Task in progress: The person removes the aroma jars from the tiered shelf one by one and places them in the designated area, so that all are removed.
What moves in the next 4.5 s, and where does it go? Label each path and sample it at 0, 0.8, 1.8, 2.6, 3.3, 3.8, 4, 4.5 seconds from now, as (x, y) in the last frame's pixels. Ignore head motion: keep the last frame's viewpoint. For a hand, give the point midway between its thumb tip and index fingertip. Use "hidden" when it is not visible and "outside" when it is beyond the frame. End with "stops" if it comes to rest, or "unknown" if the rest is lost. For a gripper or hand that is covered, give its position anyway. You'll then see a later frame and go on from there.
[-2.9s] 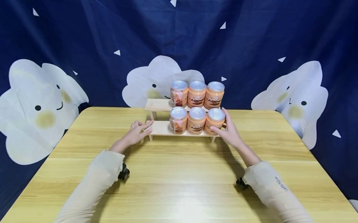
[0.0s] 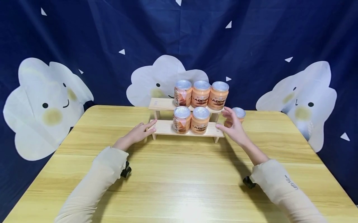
orange aroma jar with silver lid: (200, 120) (200, 120) (227, 126) (251, 128) (252, 124) (253, 123) stops
right hand: (221, 116) (201, 116) (228, 123) (254, 124) (255, 120) (255, 117) (256, 114) (230, 115)

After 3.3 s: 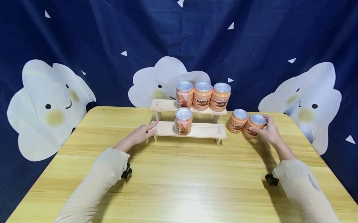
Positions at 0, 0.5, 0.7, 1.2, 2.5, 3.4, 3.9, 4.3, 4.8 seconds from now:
orange aroma jar with picture label: (183, 121) (183, 121) (183, 121) (183, 121) (186, 123) (219, 126) (246, 132) (268, 135) (273, 132)
right hand: (257, 121) (258, 119) (258, 115) (232, 116) (185, 119) (220, 123) (248, 128) (271, 132) (276, 128)

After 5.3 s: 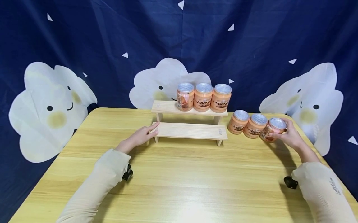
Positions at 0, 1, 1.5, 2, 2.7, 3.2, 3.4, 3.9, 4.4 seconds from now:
orange aroma jar with silver lid: (221, 98) (221, 98) (221, 98) (229, 105) (240, 131) (238, 135) stops
right hand: (276, 126) (236, 101) (224, 94) (230, 100) (242, 127) (239, 132) (241, 131) (244, 125) (229, 110)

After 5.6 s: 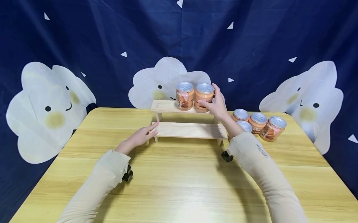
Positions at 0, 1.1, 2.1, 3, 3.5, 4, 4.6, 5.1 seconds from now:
orange aroma jar with silver lid: (204, 97) (250, 117) (262, 139) stops
orange aroma jar with picture label: (185, 96) (185, 96) (185, 96) (185, 96) (185, 96) (185, 96) (185, 96) (197, 102)
right hand: (206, 91) (253, 112) (265, 134) (264, 114) (229, 104) (201, 97) (186, 90) (197, 96)

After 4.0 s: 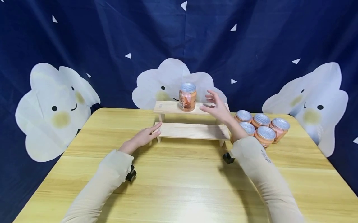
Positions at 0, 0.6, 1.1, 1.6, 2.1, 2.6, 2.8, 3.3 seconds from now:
orange aroma jar with picture label: (187, 97) (188, 97) (200, 103) (232, 106) (277, 117) (294, 134) (289, 141) (282, 144)
right hand: (204, 98) (189, 91) (199, 97) (234, 102) (280, 111) (299, 130) (294, 137) (286, 142)

